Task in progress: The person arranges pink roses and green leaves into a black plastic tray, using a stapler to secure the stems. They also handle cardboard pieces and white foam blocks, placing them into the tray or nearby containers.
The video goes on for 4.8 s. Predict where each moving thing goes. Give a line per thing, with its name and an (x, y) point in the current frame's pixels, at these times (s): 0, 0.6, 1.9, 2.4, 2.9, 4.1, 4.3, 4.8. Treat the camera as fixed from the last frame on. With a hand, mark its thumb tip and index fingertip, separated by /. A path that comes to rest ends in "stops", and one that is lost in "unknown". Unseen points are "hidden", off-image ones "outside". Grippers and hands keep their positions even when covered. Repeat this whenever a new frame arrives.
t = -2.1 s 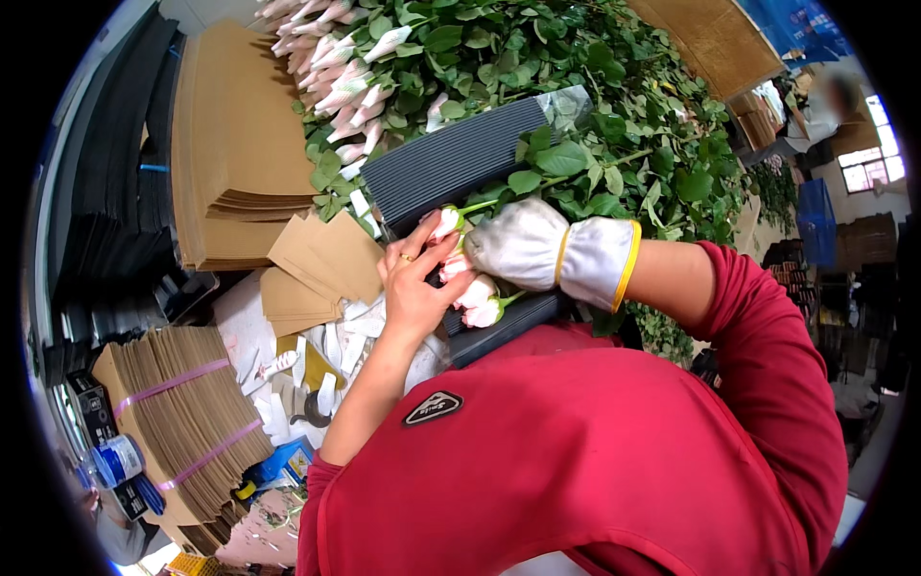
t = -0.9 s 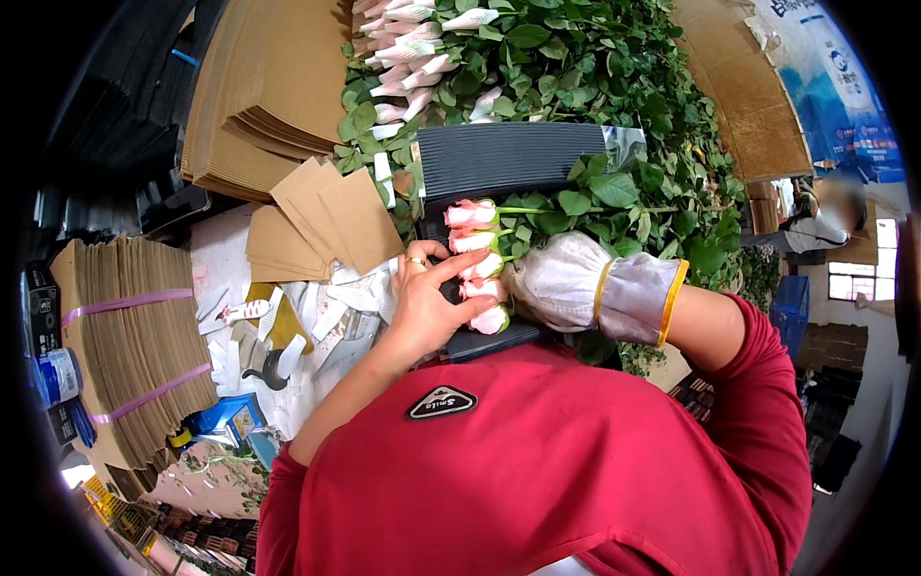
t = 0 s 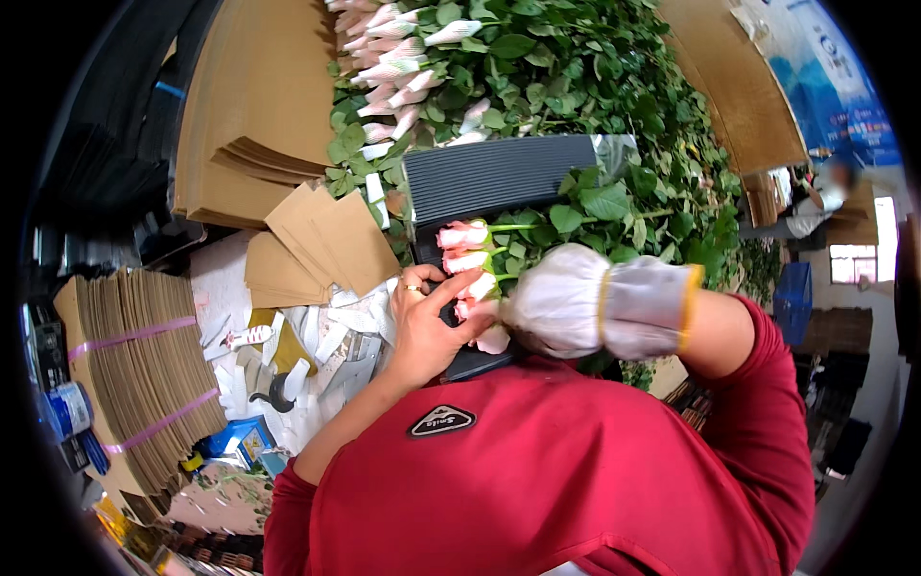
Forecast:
bunch of pink roses: (482, 266) (501, 320) (448, 254) (444, 242) hidden hidden hidden hidden
black corrugated wrapping sheet: (504, 176) (504, 176) (504, 176) (504, 176) (468, 202) (495, 301) (496, 288) (550, 231)
small brown cardboard piece: (354, 242) (354, 242) (492, 267) (493, 274) (461, 261) hidden hidden hidden
left hand: (485, 320)/(474, 275) (491, 307)/(474, 267) (465, 300)/(454, 262) (492, 339)/(496, 252) (452, 309)/(467, 251) (490, 337)/(483, 264) (494, 318)/(498, 264) (476, 276)/(471, 266)
right hand: (538, 332)/(533, 319) (377, 263)/(354, 243) (497, 230)/(502, 231) (526, 253)/(541, 249) (520, 206)/(514, 183) (475, 285)/(481, 249) (517, 282)/(512, 246) (473, 317)/(448, 240)

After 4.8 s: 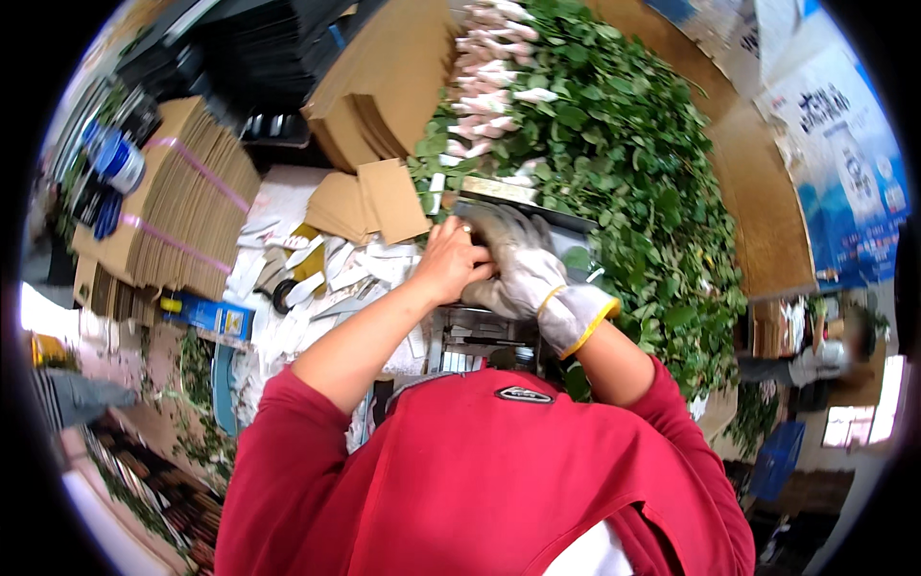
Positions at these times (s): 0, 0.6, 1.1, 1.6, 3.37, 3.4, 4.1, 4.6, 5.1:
black corrugated wrapping sheet: (554, 248) (476, 270) (490, 277) (480, 277) (484, 278) (484, 278) (483, 275) (544, 278) (533, 274)
grey stapler: (345, 302) (348, 344) (427, 275) (384, 311) (402, 222) (404, 222) (416, 226) (506, 228) (648, 288)
left hand: (487, 271)/(485, 264) (349, 361)/(331, 344) (392, 317)/(426, 266) (373, 349)/(380, 304) (382, 245)/(416, 220) (382, 245)/(416, 220) (391, 229)/(414, 208) (521, 233)/(521, 217) (535, 272)/(560, 246)
right hand: (473, 284)/(478, 214) (484, 255)/(486, 238) (482, 261)/(486, 244) (492, 254)/(487, 236) (493, 258)/(488, 237) (493, 259)/(489, 237) (492, 255)/(488, 238) (626, 236)/(655, 212) (654, 321)/(641, 289)

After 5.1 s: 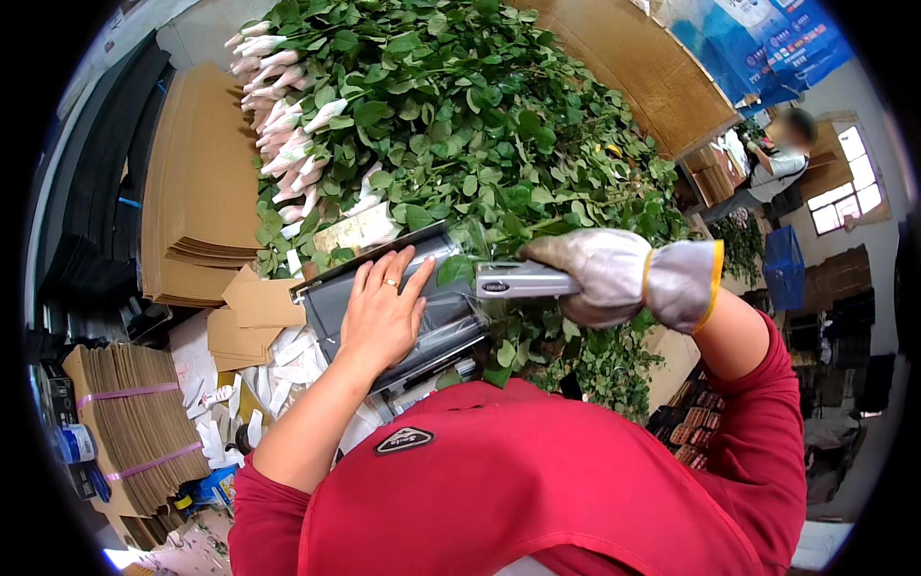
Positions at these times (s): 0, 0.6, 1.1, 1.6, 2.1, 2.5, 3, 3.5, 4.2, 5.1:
black corrugated wrapping sheet: (417, 305) (419, 310) (394, 310) stops
grey stapler: (527, 282) (498, 276) (497, 278) (407, 422) (286, 396) stops
left hand: (419, 300)/(428, 261) (415, 294)/(431, 264) (386, 288)/(396, 268) (343, 453)/(322, 433) (284, 451)/(266, 446) (299, 494)/(285, 486) (233, 487)/(234, 481) (253, 516)/(248, 515) (277, 490)/(278, 473) (464, 175)/(458, 174)
right hand: (566, 289)/(536, 259) (540, 287)/(509, 261) (534, 279)/(519, 262) (441, 419)/(438, 405) (336, 442)/(340, 434) (203, 491)/(214, 479) (306, 451)/(314, 443) (335, 444)/(334, 434) (298, 462)/(310, 456) (477, 328)/(468, 331)

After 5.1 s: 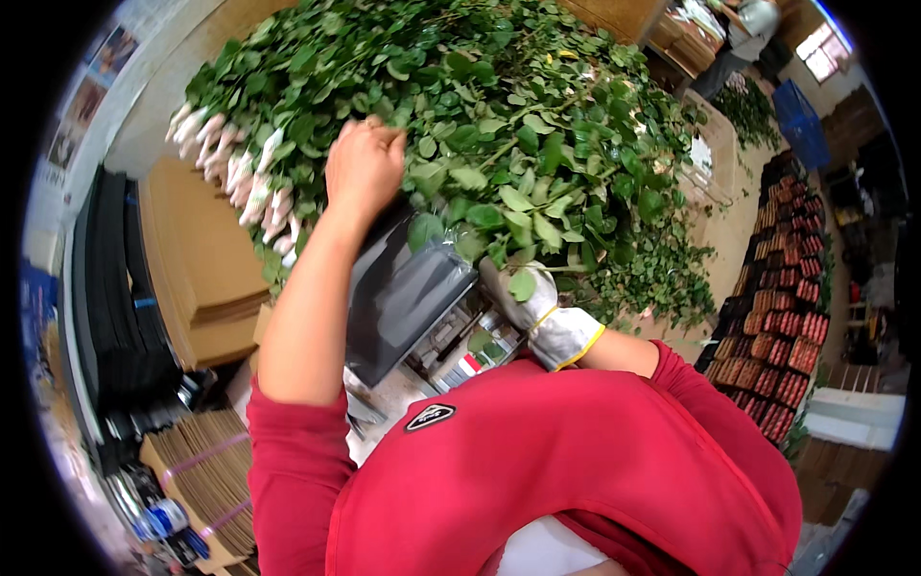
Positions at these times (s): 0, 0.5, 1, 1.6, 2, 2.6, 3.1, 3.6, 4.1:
bunch of pink roses: (525, 202) (526, 206) hidden hidden hidden (495, 201) (542, 143) (436, 207) (713, 236)
black corrugated wrapping sheet: (403, 295) (403, 295) (403, 295) (403, 295) (403, 295) (388, 287) (409, 227) (484, 175) (711, 236)
left hand: (398, 141)/(395, 143) (399, 177)/(401, 154) (417, 469)/(411, 464) (337, 484)/(339, 476) (320, 371)/(312, 345) (335, 319)/(325, 302) (338, 339)/(364, 332) (366, 257)/(369, 222) (719, 406)/(759, 298)
right hand: (487, 279)/(482, 285) (506, 309)/(510, 299) (398, 425)/(386, 421) (356, 488)/(378, 490) (369, 369)/(400, 357) (409, 356)/(362, 338) (378, 386)/(346, 383) (635, 29)/outside (659, 219)/(648, 201)

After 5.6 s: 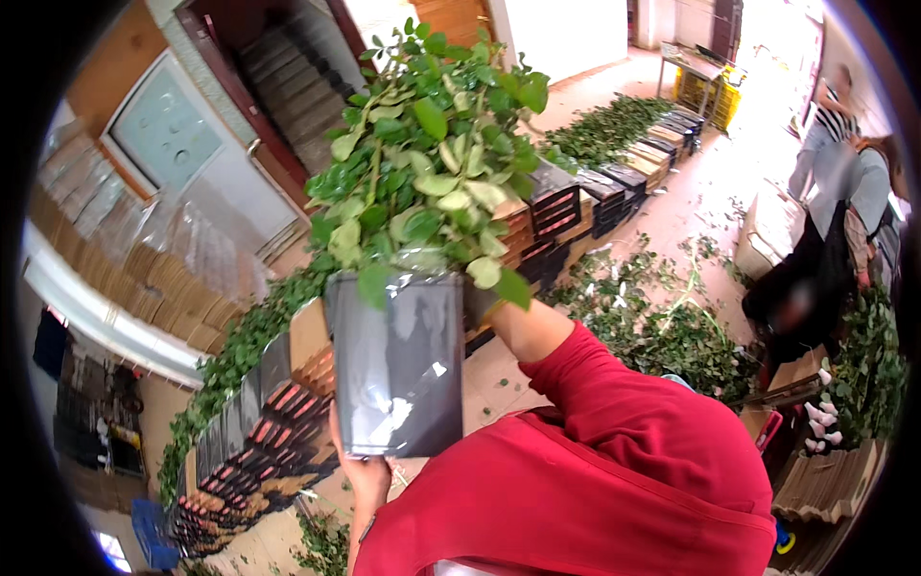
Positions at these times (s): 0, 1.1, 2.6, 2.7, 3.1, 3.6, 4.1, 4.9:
bunch of pink roses: (424, 187) (492, 127) hidden hidden hidden hidden hidden hidden
black corrugated wrapping sheet: (399, 360) (505, 176) hidden hidden hidden hidden hidden hidden
left hand: (381, 433)/(336, 402) (486, 201)/(482, 179) unknown
right hand: (429, 245)/(420, 241) (530, 166)/(526, 161) (407, 469)/(405, 465) (403, 486)/(401, 483) (416, 574)/(412, 569) outside unknown

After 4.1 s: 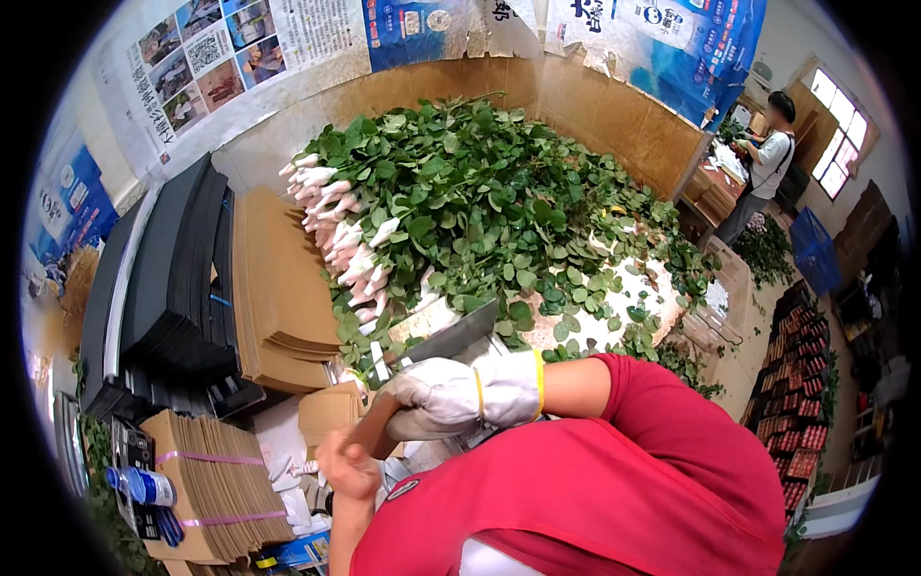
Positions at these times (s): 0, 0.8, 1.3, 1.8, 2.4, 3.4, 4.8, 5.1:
small brown cardboard piece: (374, 423) (401, 439) (347, 447) (414, 441) (462, 394) (458, 392) (463, 391) (449, 381)
black corrugated wrapping sheet: hidden hidden (97, 365) (275, 22) (452, 353) (457, 339) (457, 340) (443, 334)
yellow and grey work glove: (324, 485) (324, 485) (324, 485) (324, 485) (324, 485) (324, 485) (358, 490) (386, 546)
black tape roll: (332, 515) (332, 515) (332, 515) (332, 515) (332, 515) (332, 515) (377, 554) outside
left hand: (357, 439)/(358, 433) (398, 454)/(404, 457) (346, 462)/(350, 454) (415, 455)/(418, 456) (458, 411)/(458, 417) (397, 464)/(383, 455) (359, 519)/(356, 527) outside
right hand: (406, 418)/(378, 395) (350, 358)/(360, 349) (99, 386)/(87, 359) outside/(268, 7) (513, 324)/(501, 335) (475, 400)/(502, 400) (481, 396)/(502, 398) (479, 390)/(497, 391)

